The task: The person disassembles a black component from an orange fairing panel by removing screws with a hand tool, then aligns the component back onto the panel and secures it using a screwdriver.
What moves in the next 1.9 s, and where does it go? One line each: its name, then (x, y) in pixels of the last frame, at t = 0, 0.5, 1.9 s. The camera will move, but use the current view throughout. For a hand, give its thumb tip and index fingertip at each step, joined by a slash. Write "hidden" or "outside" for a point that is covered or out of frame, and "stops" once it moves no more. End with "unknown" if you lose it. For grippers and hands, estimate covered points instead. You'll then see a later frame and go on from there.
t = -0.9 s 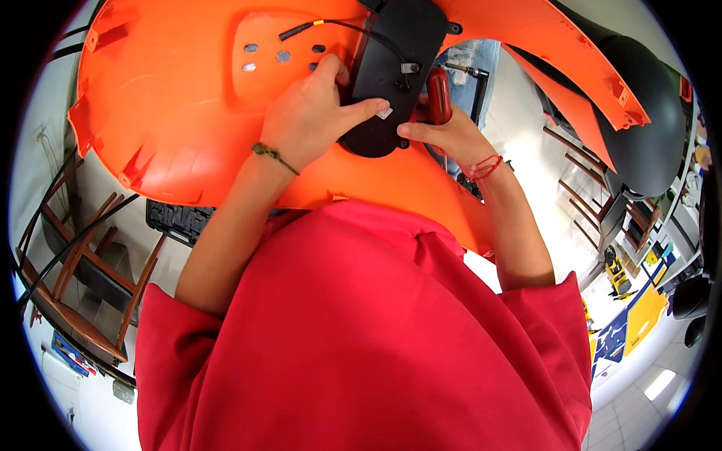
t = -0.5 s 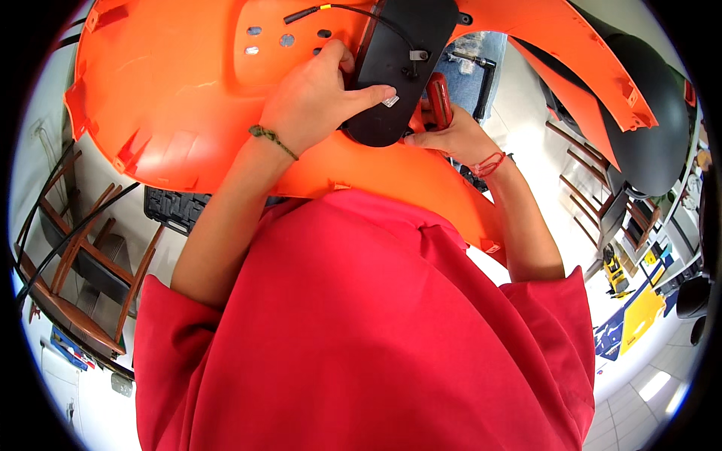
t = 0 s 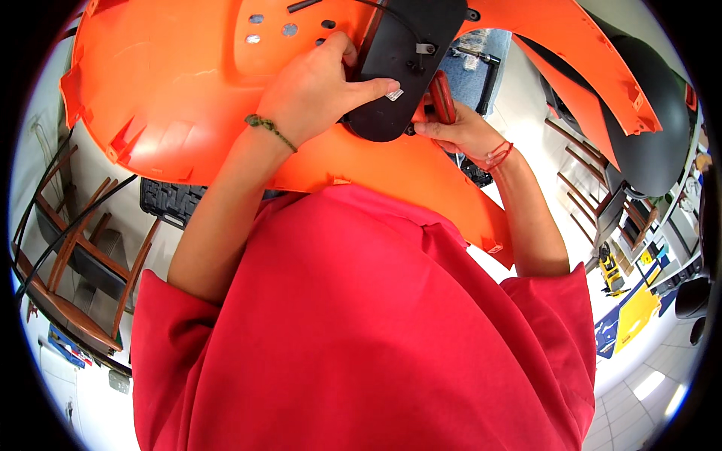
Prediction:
left hand: (391, 87)/(348, 65) (390, 89)/(346, 65) (326, 113)/(297, 111)

